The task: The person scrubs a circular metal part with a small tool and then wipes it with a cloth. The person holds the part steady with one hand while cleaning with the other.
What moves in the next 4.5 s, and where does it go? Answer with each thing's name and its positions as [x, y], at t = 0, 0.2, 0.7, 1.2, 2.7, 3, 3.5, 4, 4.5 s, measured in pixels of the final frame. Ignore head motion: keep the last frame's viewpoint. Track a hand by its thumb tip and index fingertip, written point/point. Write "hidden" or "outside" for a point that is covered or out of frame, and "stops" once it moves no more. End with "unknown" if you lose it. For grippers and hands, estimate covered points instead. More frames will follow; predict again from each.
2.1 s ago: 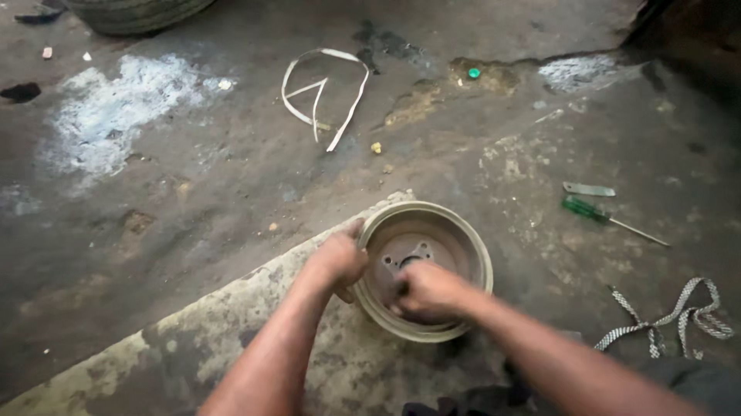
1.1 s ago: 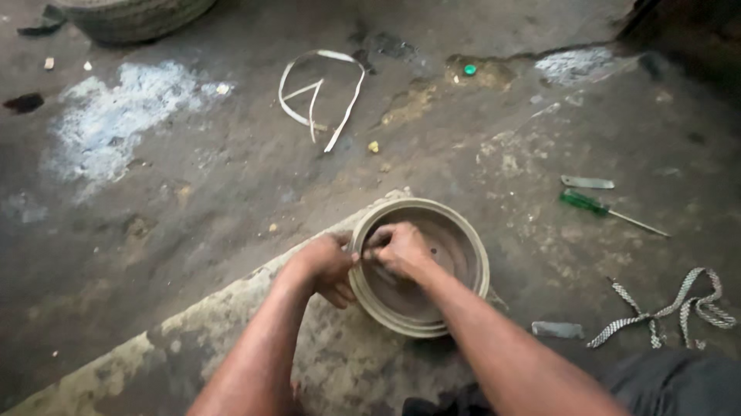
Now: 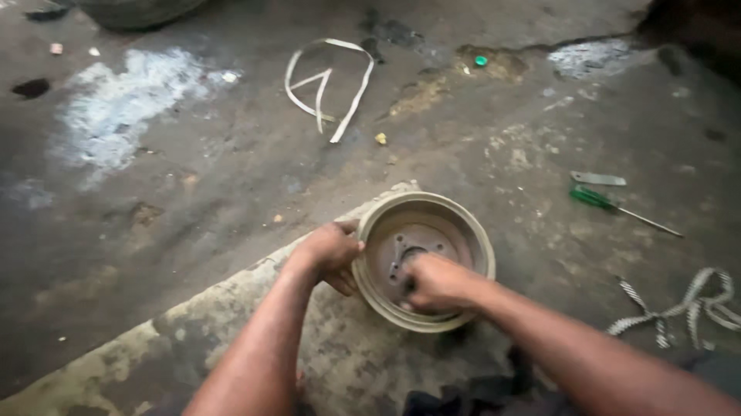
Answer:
round metal brake drum: [424, 262] [424, 254] [417, 247] [422, 263] [421, 260] [420, 260] [420, 253] [415, 247] [418, 259]
small dark abrasive piece: [404, 281] [380, 256] [376, 253] [384, 267] [382, 258] [387, 273] [377, 242] [377, 247] [412, 285]
left hand: [359, 246]/[366, 232] [366, 241]/[365, 228] [373, 238]/[347, 217] [370, 231]/[364, 227] [372, 252]/[361, 233] [368, 250]/[366, 232] [369, 244]/[365, 227] [366, 239]/[358, 217] [365, 234]/[355, 216]
right hand: [412, 304]/[401, 296] [381, 258]/[375, 250] [383, 259]/[373, 247] [386, 281]/[386, 271] [377, 262]/[376, 255] [386, 286]/[383, 275] [370, 248]/[374, 246] [375, 267]/[381, 259] [411, 296]/[413, 290]

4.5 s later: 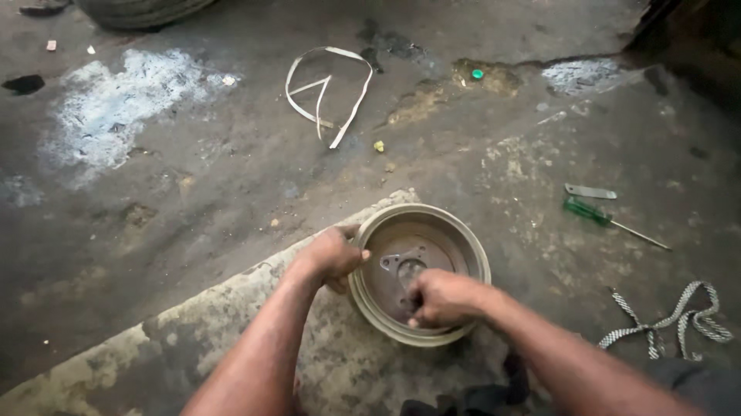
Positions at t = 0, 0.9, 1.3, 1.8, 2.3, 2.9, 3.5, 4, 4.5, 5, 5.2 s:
small dark abrasive piece: [411, 300] [396, 289] [403, 288] [384, 280] [377, 271] [379, 274] hidden hidden hidden hidden [405, 293]
left hand: [366, 248]/[355, 229] [366, 261]/[359, 226] [365, 257]/[358, 218] [368, 264]/[361, 234] [365, 254]/[359, 219] [367, 268]/[349, 212] [366, 270]/[352, 216] [365, 269]/[357, 221] [364, 271]/[356, 220] [364, 266]/[355, 215] [368, 252]/[335, 199]
right hand: [410, 311]/[412, 305] [387, 298]/[387, 290] [398, 309]/[394, 297] [377, 292]/[380, 285] [375, 284]/[369, 275] [372, 292]/[366, 282] [442, 297]/[434, 287] [431, 303]/[427, 295] [437, 287]/[439, 283] [444, 286]/[448, 282] [401, 311]/[397, 301]

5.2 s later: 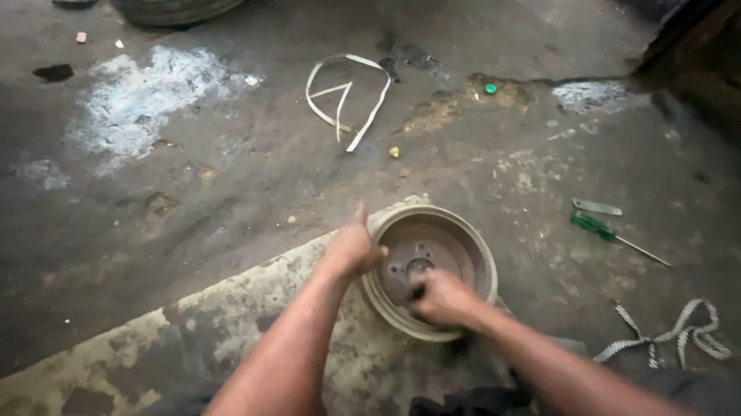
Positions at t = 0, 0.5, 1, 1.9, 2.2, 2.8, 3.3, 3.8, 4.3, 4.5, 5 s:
round metal brake drum: [430, 272] [421, 264] [421, 263] [419, 269] [422, 266] stops
small dark abrasive piece: [415, 291] [405, 286] [395, 281] [381, 265] [432, 291] [385, 267] [384, 272] [427, 288] [434, 236] [424, 289] hidden
left hand: [382, 249]/[353, 198] [375, 259]/[370, 238] [378, 253]/[372, 232] [379, 255]/[370, 230] [374, 253]/[366, 233] [376, 250]/[364, 226] [374, 250]/[366, 230] [375, 248]/[357, 198] [370, 264]/[367, 252] [372, 259]/[364, 246] [370, 252]/[362, 243]
right hand: [410, 308]/[406, 299] [431, 292]/[431, 289] [396, 293]/[392, 284] [383, 281]/[383, 271] [425, 310]/[425, 300] [379, 275]/[375, 270] [380, 289]/[378, 282] [436, 300]/[435, 297] [445, 261]/[448, 263] [426, 310]/[423, 303] [477, 261]/[479, 269]

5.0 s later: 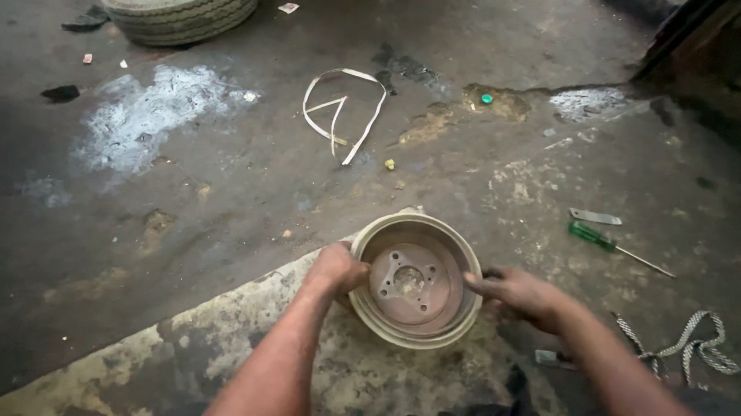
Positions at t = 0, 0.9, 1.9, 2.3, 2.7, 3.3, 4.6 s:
round metal brake drum: [415, 281] [426, 245] [415, 290] stops
light grey sandpaper strip: [555, 359] [555, 359] [555, 359] [555, 359] [555, 359] hidden [538, 335]
dark cloth strip: [480, 409] hidden hidden [407, 307] [393, 321] [432, 251] [353, 388]
left hand: [364, 270]/[356, 261] [374, 249]/[374, 211] [349, 235]/[340, 251] [360, 259]/[356, 240] [350, 261]/[352, 244] [348, 262]/[350, 249] [358, 261]/[351, 252]
right hand: [471, 279]/[475, 287] [470, 261]/[473, 215] [482, 389]/[492, 373] [418, 249]/[425, 237] [386, 316]/[375, 300] [428, 281]/[433, 275] [538, 345]/[541, 339]

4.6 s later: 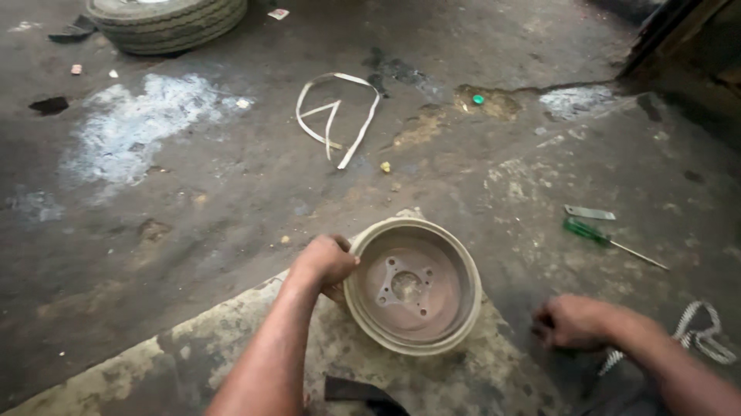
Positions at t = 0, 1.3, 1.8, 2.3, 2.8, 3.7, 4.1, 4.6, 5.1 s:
round metal brake drum: [412, 285] [417, 285] [420, 292] [422, 295] [417, 297] [420, 300] [416, 301] [416, 303] [410, 304]
light grey sandpaper strip: [542, 328] hidden hidden [398, 244] [369, 273] [392, 261] [404, 255] [415, 246] [421, 252]
left hand: [359, 261]/[352, 252] [364, 256]/[357, 255] [363, 281]/[351, 287] [365, 261]/[359, 256] [363, 263]/[358, 259] [366, 255]/[362, 255] [367, 257]/[364, 256] [365, 259]/[364, 258] [357, 263]/[349, 274]
right hand: [542, 338]/[545, 332] [403, 320]/[400, 319] [396, 247]/[401, 244] [398, 248]/[405, 248] [370, 279]/[373, 279] [387, 279]/[386, 270] [401, 284]/[378, 264] [406, 283]/[399, 262] [443, 315]/[454, 303]

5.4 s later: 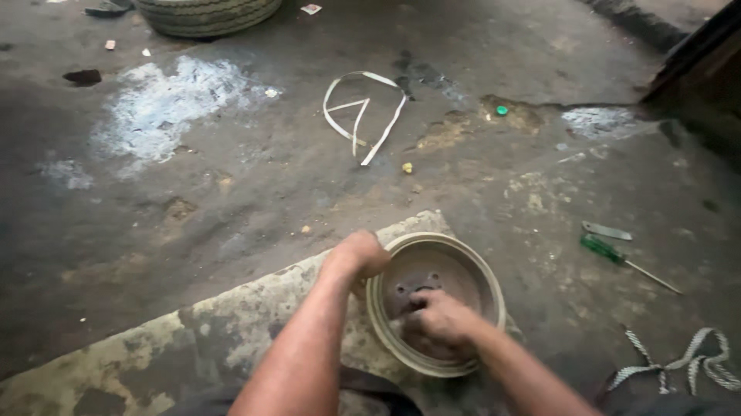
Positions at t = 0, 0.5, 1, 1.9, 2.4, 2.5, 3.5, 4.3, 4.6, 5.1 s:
light grey sandpaper strip: [447, 259] [450, 264] hidden hidden hidden [444, 335] [495, 264] [445, 213] [478, 256] [471, 245]
left hand: [384, 262]/[374, 269] [382, 263]/[370, 272] [382, 262]/[373, 268] [394, 257]/[382, 265] [398, 264]/[383, 269] [399, 262]/[384, 268] [390, 283]/[373, 261] [380, 276]/[376, 265] [375, 294]/[368, 284] [377, 294]/[367, 281]
right hand: [411, 324]/[405, 312] [443, 265]/[446, 265] [430, 257]/[429, 257] [455, 292]/[454, 288] [444, 358]/[457, 361] [457, 338]/[454, 336] [495, 269]/[501, 261] [439, 239]/[431, 231] [478, 265]/[481, 259] [470, 253]/[473, 248]

